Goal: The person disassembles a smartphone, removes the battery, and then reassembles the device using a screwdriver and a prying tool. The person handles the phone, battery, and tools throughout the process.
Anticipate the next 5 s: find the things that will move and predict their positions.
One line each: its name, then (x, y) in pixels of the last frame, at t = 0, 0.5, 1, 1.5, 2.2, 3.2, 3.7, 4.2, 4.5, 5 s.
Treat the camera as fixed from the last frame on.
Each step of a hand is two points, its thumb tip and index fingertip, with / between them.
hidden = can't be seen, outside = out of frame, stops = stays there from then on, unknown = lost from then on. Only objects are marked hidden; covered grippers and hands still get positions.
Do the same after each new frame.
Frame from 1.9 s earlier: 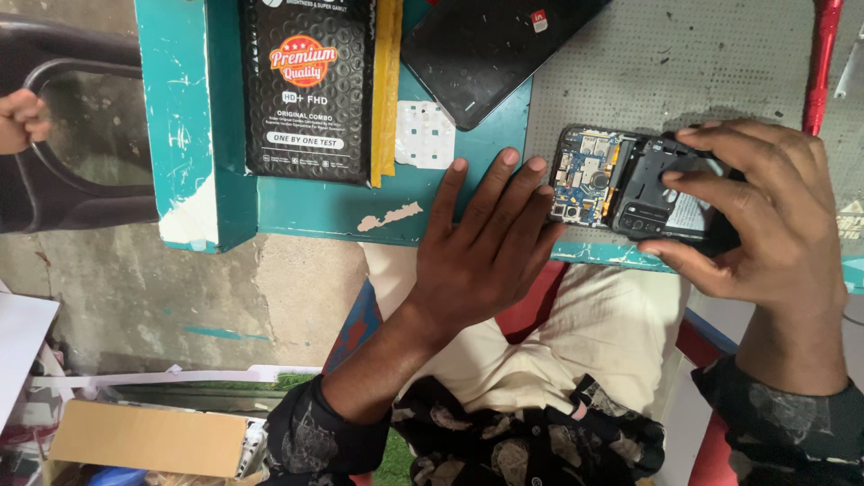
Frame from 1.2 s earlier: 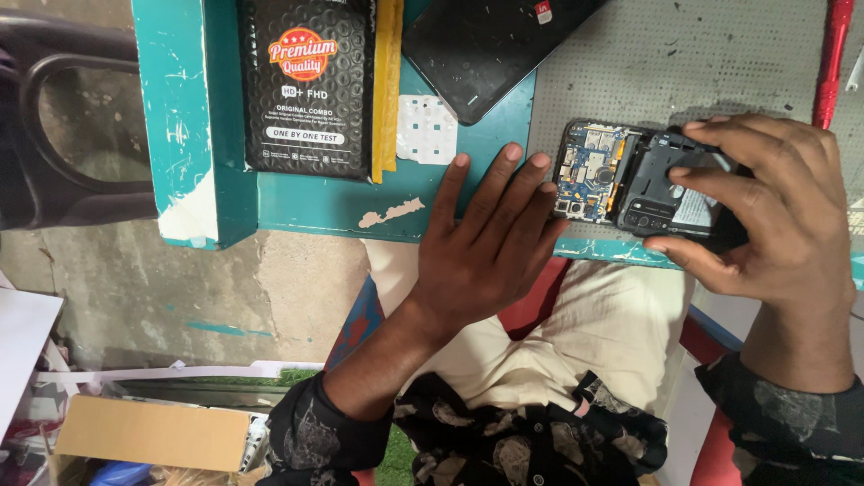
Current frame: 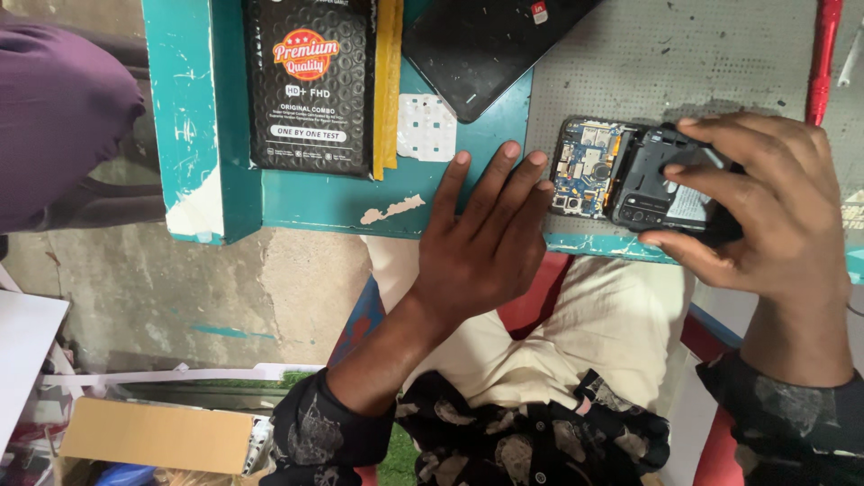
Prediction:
black smartphone with open back: (612, 173) (612, 173) (612, 173) (612, 173) (612, 173) (612, 173) (612, 173) (627, 161) (626, 159) (658, 211)
black plastic motherboard cover: (651, 181) (650, 178) (736, 131) (629, 169) (594, 168) (587, 159) (580, 151) (588, 158) (587, 157) (626, 229)
left hand: (534, 214)/(539, 184) (528, 214)/(539, 185) (527, 215)/(541, 187) (530, 211)/(542, 185) (533, 215)/(550, 176) (547, 225)/(563, 183) (558, 215)/(560, 183) (554, 202)/(560, 177) (553, 197)/(550, 163) (580, 250)/(571, 208)
right hand: (640, 241)/(684, 180) (639, 239)/(685, 176) (678, 193)/(762, 137) (614, 236)/(661, 177) (585, 237)/(604, 181) (573, 232)/(592, 175) (576, 222)/(596, 171) (588, 224)/(617, 141) (578, 221)/(612, 104) (596, 259)/(700, 225)

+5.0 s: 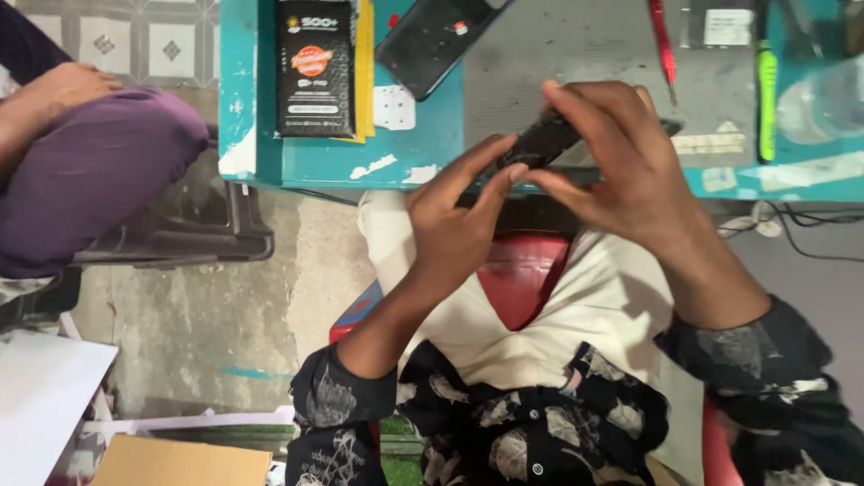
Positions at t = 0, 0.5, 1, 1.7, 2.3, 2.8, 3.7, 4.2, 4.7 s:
black smartphone with open back: (567, 135) (672, 283) (676, 282) (652, 258) (616, 243) (625, 247) (642, 278) (644, 248) (653, 245)
black plastic motherboard cover: (540, 142) hidden hidden hidden (592, 209) (604, 203) (591, 256) (607, 252) (622, 254)
left hand: (519, 172)/(504, 139) (618, 295)/(632, 263) (623, 299)/(639, 270) (602, 261)/(627, 240) (543, 212)/(553, 184) (558, 218)/(567, 192) (572, 243)/(588, 223) (589, 254)/(600, 230) (583, 263)/(614, 243)
right hand: (535, 183)/(557, 96) (690, 292)/(701, 231) (715, 295)/(696, 269) (622, 273)/(653, 243) (644, 230)/(647, 213) (663, 209)/(648, 211) (640, 322)/(655, 247) (621, 277)/(648, 262) (667, 274)/(657, 263)

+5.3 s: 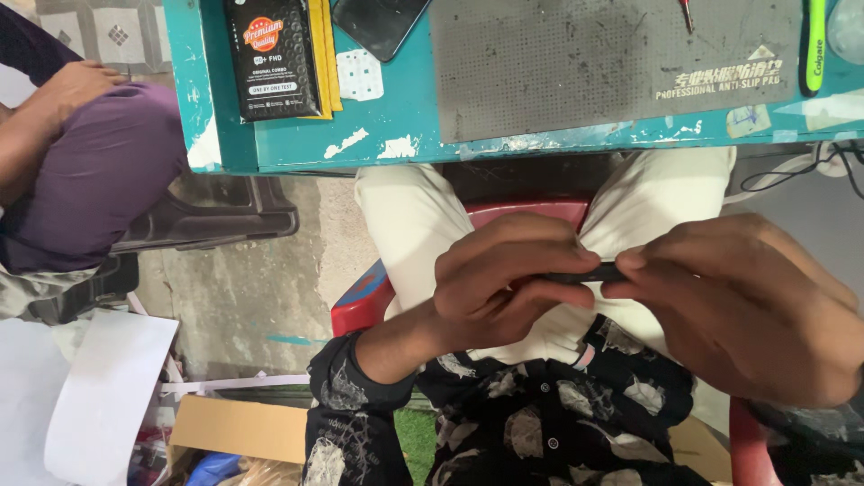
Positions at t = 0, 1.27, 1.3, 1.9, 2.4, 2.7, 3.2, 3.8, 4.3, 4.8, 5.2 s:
black smartphone with open back: (601, 271) (686, 211) (684, 210) (609, 242) (648, 225) (645, 226) (603, 250) (602, 300) (610, 337) (627, 346) (641, 346)
black plastic motherboard cover: hidden (578, 212) (567, 213) hidden hidden hidden (581, 208) (589, 203) (595, 218) (601, 228) (604, 228)
left hand: (593, 300)/(588, 256) (561, 297)/(558, 164) (565, 289)/(582, 168) (561, 264)/(592, 228) (587, 250)/(615, 253) (578, 250)/(618, 253) (581, 234)/(588, 180) (559, 267)/(559, 235) (577, 265)/(565, 232) (582, 258)/(569, 234) (577, 249)/(568, 231)
right hand: (637, 290)/(629, 265) (634, 291)/(613, 280) (629, 293)/(607, 279) (608, 270)/(638, 226) (609, 278)/(623, 252) (614, 277)/(626, 261) (621, 230)/(629, 205) (676, 184)/(635, 198) (610, 227)/(647, 227) (598, 273)/(630, 244) (602, 257)/(628, 240)

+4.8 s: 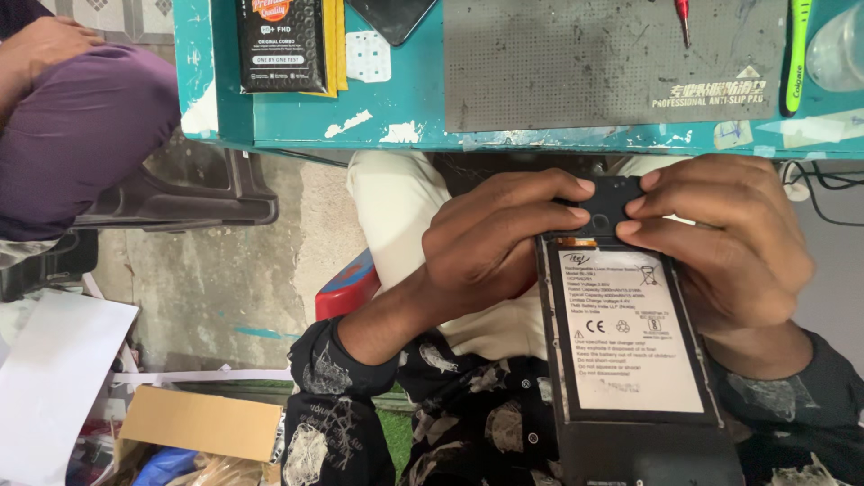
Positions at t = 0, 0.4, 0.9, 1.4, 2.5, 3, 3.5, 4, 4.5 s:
black smartphone with open back: (625, 324) (639, 325) (585, 337) (580, 344) (637, 323) (592, 211) (600, 212) (612, 211) (607, 233)
black plastic motherboard cover: (606, 209) (609, 211) (607, 225) (610, 238) (637, 209) (595, 169) (604, 179) (613, 206) hidden
left hand: (585, 240)/(578, 210) (580, 232)/(577, 209) (588, 255)/(567, 219) (590, 276)/(578, 236) (571, 226)/(580, 216) (558, 197)/(568, 159) (565, 207)/(577, 167) (574, 222)/(584, 187) (567, 220)/(585, 207)
right hand: (599, 255)/(634, 226) (604, 240)/(631, 222) (616, 224)/(649, 221) (603, 238)/(630, 237) (632, 213)/(666, 214) (666, 177)/(669, 160) (648, 183)/(655, 162) (663, 207)/(665, 172) (637, 234)/(646, 211)

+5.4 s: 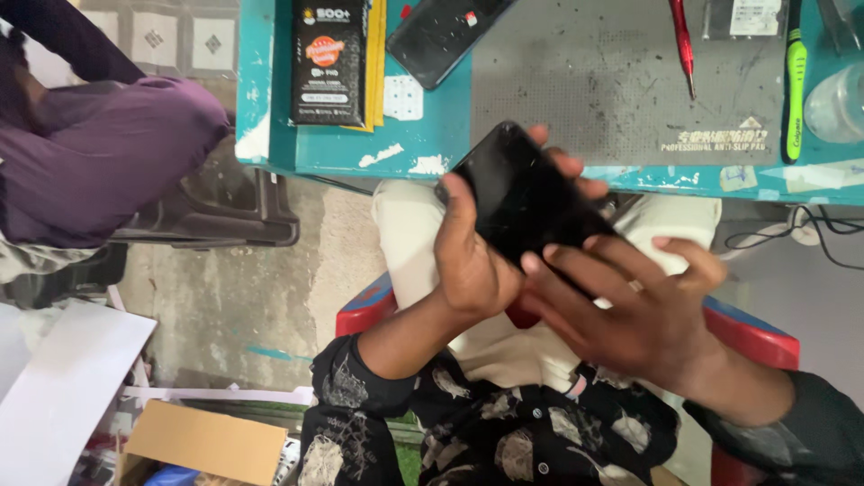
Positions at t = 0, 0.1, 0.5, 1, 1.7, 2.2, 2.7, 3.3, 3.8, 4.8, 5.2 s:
black smartphone with open back: (537, 213) (533, 226) (543, 251) (548, 277) (535, 270) (533, 267) (520, 264) (490, 256) (495, 251) (558, 219) (566, 235)
metal tweezers: hidden hidden hidden hidden hidden hidden hidden hidden hidden (745, 282) (749, 318)
left hand: (441, 175)/(535, 151) (463, 184)/(527, 173) (535, 235)/(546, 232) (534, 243)/(544, 230) (529, 229)/(545, 219) (527, 234)/(545, 218) (511, 233)/(526, 215) (467, 224)/(480, 209) (470, 214)/(482, 205) (535, 146)/(569, 158) (552, 153)/(583, 178)
right hand: (539, 299)/(545, 270) (559, 304)/(614, 232) (573, 311)/(582, 270) (591, 302)/(581, 279) (578, 302)/(571, 283) (573, 305)/(559, 280) (549, 302)/(540, 278) (624, 177)/(623, 168) (817, 58)/(821, 52) (660, 263)/(686, 234) (658, 298)/(676, 261)

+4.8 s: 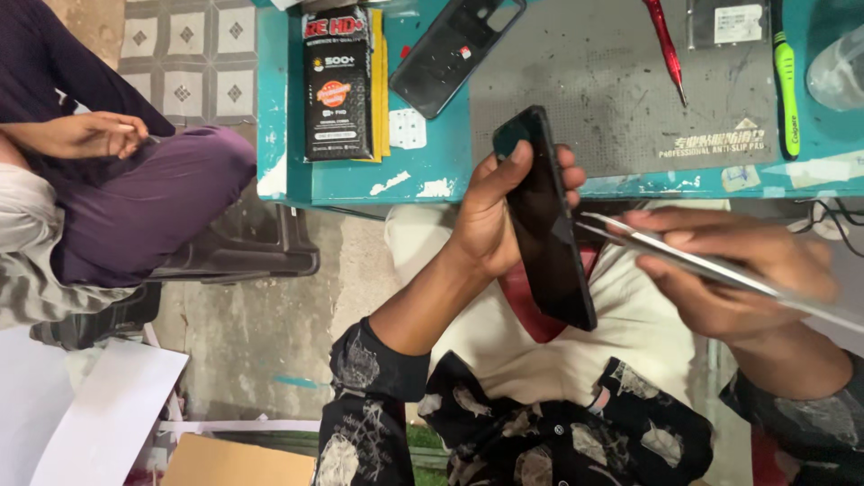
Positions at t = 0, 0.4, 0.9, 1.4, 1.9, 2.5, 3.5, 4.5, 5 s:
black smartphone with open back: (545, 219) (553, 233) stops
metal tweezers: (722, 270) (722, 305) (718, 303) (717, 306) (721, 318) (719, 330) (720, 319) (722, 313) (721, 310)
left hand: (518, 149)/(553, 159) (534, 156)/(567, 178) (532, 157)/(563, 178) (534, 159)/(561, 178) (539, 166)/(564, 182) (532, 174)/(557, 186) (536, 173)/(561, 186) (538, 171)/(561, 177) (537, 170)/(562, 173)
right hand: (641, 255)/(663, 226) (641, 290)/(650, 252) (649, 294)/(656, 250) (684, 318)/(649, 259) (660, 317)/(643, 266) (666, 342)/(645, 286) (685, 336)/(651, 273) (656, 306)/(651, 262) (657, 302)/(651, 262)

